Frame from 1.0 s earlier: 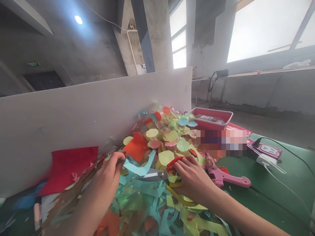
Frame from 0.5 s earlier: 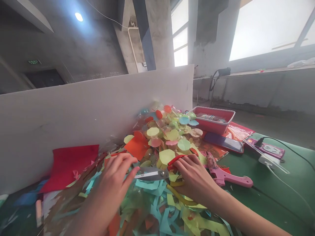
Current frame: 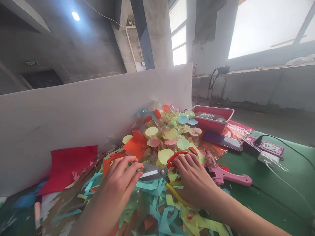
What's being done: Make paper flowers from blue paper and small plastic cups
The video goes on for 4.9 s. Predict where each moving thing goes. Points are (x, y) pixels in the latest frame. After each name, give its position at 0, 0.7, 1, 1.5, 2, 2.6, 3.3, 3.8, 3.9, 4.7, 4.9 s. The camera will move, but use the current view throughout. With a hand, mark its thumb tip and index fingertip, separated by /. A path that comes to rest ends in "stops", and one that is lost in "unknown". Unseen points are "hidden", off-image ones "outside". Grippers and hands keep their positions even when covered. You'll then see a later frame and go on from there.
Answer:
round blue paper piece: (135, 165) (132, 159) (132, 158) (132, 158) (131, 157) (132, 158) (132, 158) (131, 157) (132, 156) (133, 162) (132, 162)
left hand: (137, 172)/(142, 172) (138, 173)/(140, 178) (139, 172)/(140, 180) (141, 174)/(139, 181) (140, 171)/(139, 178) (138, 174)/(139, 181) (134, 172)/(139, 175) (140, 169)/(140, 175) (135, 168)/(136, 174) (126, 165)/(124, 171) (126, 166)/(122, 174)
right hand: (167, 184)/(173, 167) (169, 182)/(173, 165) (169, 184)/(173, 167) (170, 184)/(173, 166) (171, 183)/(173, 167) (170, 183)/(172, 167) (171, 182)/(173, 166) stops

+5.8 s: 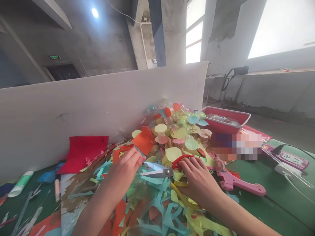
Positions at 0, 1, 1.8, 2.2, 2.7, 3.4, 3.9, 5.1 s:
scissors with red and yellow handles: (167, 172) (171, 181) (168, 180) (172, 183) (175, 187) stops
round blue paper piece: (140, 152) (140, 155) (140, 155) (140, 155) (140, 155) (140, 155) (140, 155) (140, 160)
small clear plastic cup: hidden (141, 188) (142, 184) (161, 184) (162, 182) (163, 185) (161, 193) outside
left hand: (140, 156)/(138, 168) (139, 196)/(142, 184) (146, 186)/(141, 179) (163, 184)/(159, 182) (167, 181)/(162, 182) (169, 194)/(170, 179) (170, 206)/(169, 181) outside
right hand: (175, 181)/(178, 169) (182, 192)/(181, 185) (176, 186)/(173, 183) (167, 202)/(167, 184) (172, 189)/(173, 192) (171, 189)/(177, 197) (176, 197)/(178, 206) (138, 175)/(140, 167)

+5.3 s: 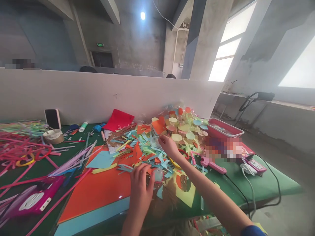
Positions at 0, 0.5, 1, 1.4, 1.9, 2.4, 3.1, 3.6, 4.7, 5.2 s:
round blue paper piece: (155, 139) (174, 171) (172, 179) (172, 188) stops
small clear plastic cup: (157, 175) (161, 178) (158, 180) (143, 178) (145, 178) (144, 178) (138, 175) stops
pink hot glue gun: (207, 161) (207, 161) (207, 161) (207, 161) (209, 160) (229, 156) (185, 174) (184, 175) (185, 173) (189, 177)
left hand: (152, 174)/(151, 168) (167, 181)/(164, 172) (164, 187)/(155, 173) (153, 183)/(140, 174) (155, 182)/(143, 170) (154, 182)/(142, 169) (146, 180)/(134, 169) stops
right hand: (159, 141)/(159, 141) (176, 169)/(179, 176) (177, 174)/(175, 182) (217, 168)/(212, 160) (217, 167)/(212, 158) (225, 159)/(223, 165) (181, 182)/(187, 191) (180, 182)/(186, 190) (181, 180)/(184, 190) (185, 185)/(193, 193)

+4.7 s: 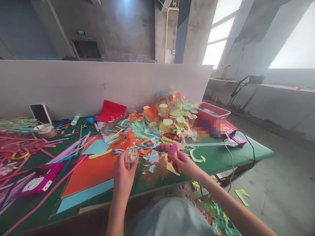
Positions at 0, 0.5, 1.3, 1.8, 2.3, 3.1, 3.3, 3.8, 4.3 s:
left hand: (137, 157)/(128, 151) (137, 157)/(128, 150) (138, 157)/(130, 151) (143, 159)/(137, 149) (158, 157)/(154, 152) stops
right hand: (168, 154)/(171, 162) (172, 158)/(179, 164) (171, 157)/(177, 164) (172, 156)/(178, 163) (172, 157)/(178, 163) (172, 156)/(179, 163) (171, 157)/(177, 164) (172, 157)/(177, 164) (174, 155)/(182, 161)

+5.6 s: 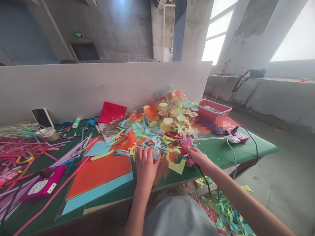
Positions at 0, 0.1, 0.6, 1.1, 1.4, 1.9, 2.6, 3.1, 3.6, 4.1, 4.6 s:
pink hot glue gun: (186, 142) (186, 142) (187, 140) (188, 138) (180, 146) (176, 150) stops
right hand: (181, 144)/(182, 153) (182, 144)/(183, 153) (182, 145)/(185, 152) (184, 144)/(187, 151) (176, 153)/(181, 158) (173, 156)/(178, 162) stops

